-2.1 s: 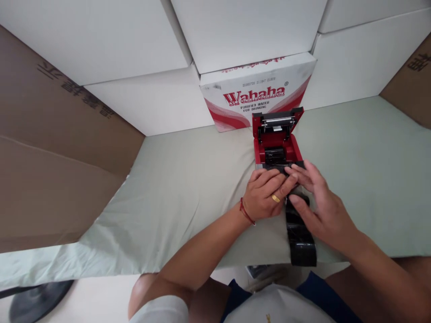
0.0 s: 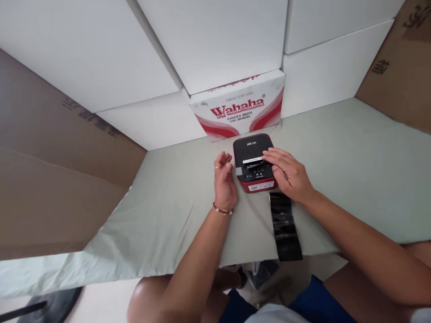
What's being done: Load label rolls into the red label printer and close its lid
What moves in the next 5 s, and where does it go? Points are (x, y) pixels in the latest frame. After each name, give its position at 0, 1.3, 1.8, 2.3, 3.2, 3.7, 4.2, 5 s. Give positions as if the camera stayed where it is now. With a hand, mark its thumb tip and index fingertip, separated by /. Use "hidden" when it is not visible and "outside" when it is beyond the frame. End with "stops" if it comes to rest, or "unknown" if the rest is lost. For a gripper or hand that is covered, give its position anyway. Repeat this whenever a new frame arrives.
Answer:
red label printer with black lid: (255, 162) (260, 160) (261, 159) (263, 158) (260, 158) (261, 155) (263, 156) (260, 161)
black label roll with white core: hidden (258, 160) (279, 146) (313, 172) (320, 203) stops
black label roll with white core: (281, 208) (281, 208) (281, 208) (281, 208) (257, 159) stops
left hand: (229, 162)/(225, 152) (238, 159)/(235, 156) (238, 157)/(241, 157) (241, 157)/(242, 157) (241, 157)/(242, 157) (260, 188)/(254, 175) (268, 190)/(274, 179) (265, 185)/(273, 177)
right hand: (275, 166)/(260, 157) (262, 154)/(261, 158) (279, 151)/(277, 152) (286, 194)/(280, 193) (264, 147)/(262, 151) (268, 173)/(257, 173) (283, 140)/(270, 140) (280, 164)/(269, 156)

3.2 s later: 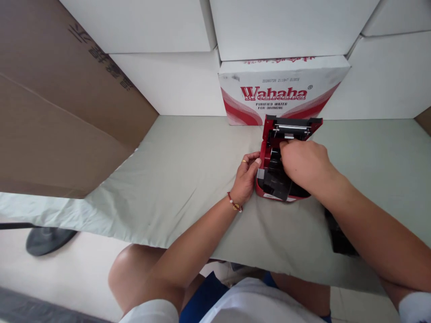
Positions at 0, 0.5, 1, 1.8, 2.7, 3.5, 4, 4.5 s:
red label printer with black lid: (279, 161) (284, 160) (285, 161) (282, 166) stops
left hand: (262, 157)/(261, 155) (275, 200)/(275, 185) (281, 202)/(294, 194) (281, 198)/(294, 192) (246, 172)/(254, 147) (260, 167)/(249, 139) (259, 166)/(256, 145) (252, 153)/(254, 151)
right hand: (291, 153)/(285, 154) (292, 189)/(277, 182) (327, 158)/(308, 151) (306, 180)/(298, 167) (295, 188)/(297, 163) (290, 202)/(284, 191) (296, 177)/(285, 182) (263, 156)/(270, 155)

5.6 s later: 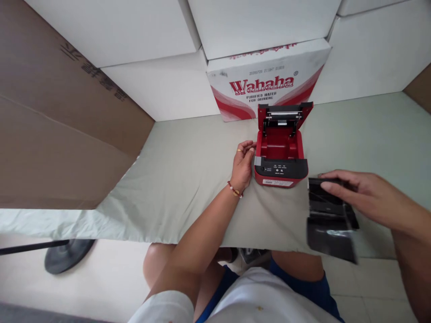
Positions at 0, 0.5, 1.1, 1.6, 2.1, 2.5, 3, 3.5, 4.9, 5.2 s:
black label roll with white core: (351, 212) (334, 183) (283, 146) (277, 143) (278, 149) stops
black label roll with white core: (326, 193) (303, 201) stops
left hand: (255, 145)/(252, 142) (255, 147)/(251, 143) (249, 171)/(249, 180) (276, 176)/(281, 156) (282, 179)/(291, 168) (287, 184)/(299, 171) (285, 183)/(298, 172) (284, 183)/(294, 175) (278, 183)/(291, 170) (255, 159)/(247, 142)
right hand: (321, 185)/(315, 184) (338, 185)/(330, 180) (283, 145)/(281, 139) (281, 142)/(276, 133) unknown

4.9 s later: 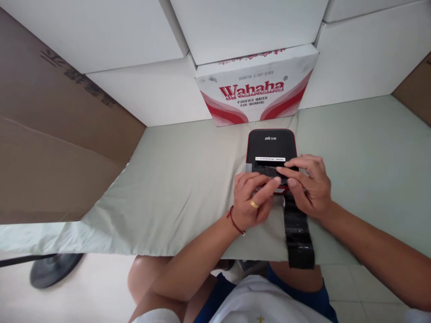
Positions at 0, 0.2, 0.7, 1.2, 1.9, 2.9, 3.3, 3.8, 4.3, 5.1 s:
black label roll with white core: (269, 156) (269, 156) (269, 156) (269, 156) (264, 155) (266, 156) (268, 149) (267, 143) (360, 157) (338, 186)
black label roll with white core: (296, 210) (296, 210) (296, 210) (296, 210) (296, 210) (296, 210) (296, 210) (296, 210) (296, 210) (315, 202)
left hand: (269, 192)/(281, 180) (246, 167)/(237, 149) (250, 165)/(240, 137) (250, 163)/(243, 142) (248, 167)/(239, 171) (231, 144)/(239, 160) (225, 145)/(240, 167) (233, 143)/(247, 155) (233, 144)/(246, 160) (230, 145)/(245, 162)
right hand: (290, 179)/(278, 171) (295, 184)/(283, 181) (292, 183)/(281, 184) (281, 167)/(282, 178) (261, 156)/(264, 152) (273, 157)/(271, 153) (273, 149)/(268, 142) (270, 146)/(266, 137) (372, 145)/(332, 148) (310, 202)/(297, 186)

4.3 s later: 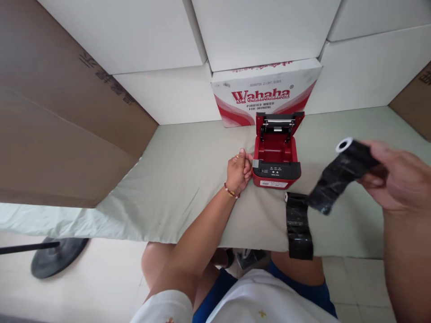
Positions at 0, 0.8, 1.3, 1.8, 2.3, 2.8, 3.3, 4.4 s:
black label roll with white core: (355, 156) (340, 176) (333, 185) stops
black label roll with white core: (297, 204) (315, 190) (273, 148) (268, 153) (268, 153) hidden hidden hidden
left hand: (242, 142)/(252, 158) (239, 143)/(252, 160) (272, 180)/(273, 168) (277, 182)/(283, 173) (276, 182)/(282, 176) (274, 181)/(281, 175) (247, 165)/(247, 152) (258, 165)/(250, 141)
right hand: (364, 145)/(331, 149) (310, 192)/(299, 180) (279, 149)/(276, 141) (286, 124)/(282, 123) (297, 142)/(284, 138) (295, 163)/(283, 157) (298, 166)/(286, 156) (295, 181)/(282, 181)

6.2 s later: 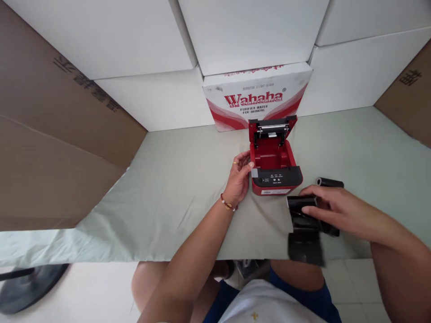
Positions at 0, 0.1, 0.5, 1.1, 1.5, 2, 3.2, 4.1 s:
black label roll with white core: (330, 185) (330, 185) (328, 187) (295, 165) (270, 154) (266, 158) hidden hidden
left hand: (253, 161)/(248, 154) (254, 161)/(248, 154) (252, 160)/(248, 157) (244, 180)/(241, 165) (274, 193)/(277, 178) (274, 195)/(287, 180) (280, 194)/(293, 183) (278, 194)/(291, 184)
right hand: (303, 204)/(299, 198) (301, 209)/(295, 202) (325, 185)/(321, 178) (293, 168)/(286, 159) (273, 156)/(265, 148) (265, 154)/(266, 155) (298, 153)/(278, 145) (296, 170)/(280, 159)

